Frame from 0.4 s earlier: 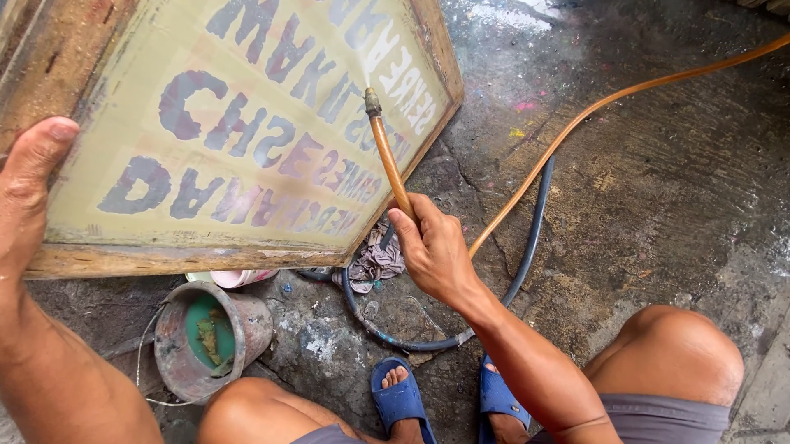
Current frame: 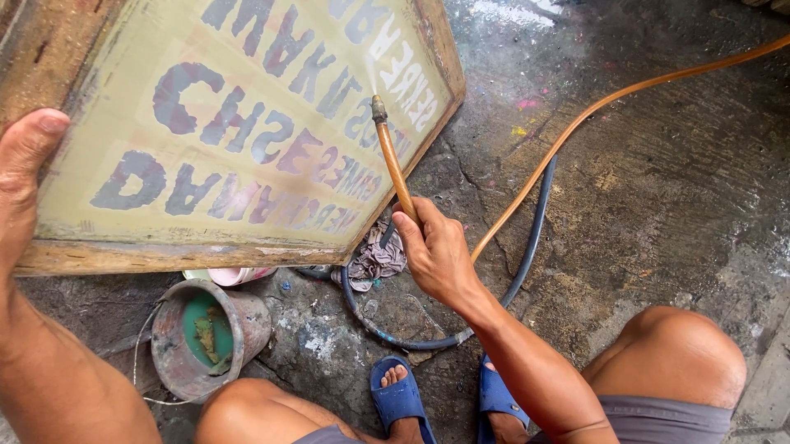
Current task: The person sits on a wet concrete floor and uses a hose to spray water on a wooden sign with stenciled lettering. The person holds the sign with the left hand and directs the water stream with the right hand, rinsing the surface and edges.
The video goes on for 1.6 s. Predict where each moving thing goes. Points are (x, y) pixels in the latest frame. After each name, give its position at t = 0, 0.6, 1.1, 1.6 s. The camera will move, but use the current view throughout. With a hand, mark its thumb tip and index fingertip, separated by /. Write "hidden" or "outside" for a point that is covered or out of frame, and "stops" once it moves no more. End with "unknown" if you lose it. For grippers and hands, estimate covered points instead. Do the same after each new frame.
orange hose with spray nozzle: (401, 189) (412, 175) (420, 164) (419, 155)
right hand: (398, 215)/(396, 219) (406, 202)/(403, 202) (413, 190)/(411, 194) (413, 185)/(412, 191)

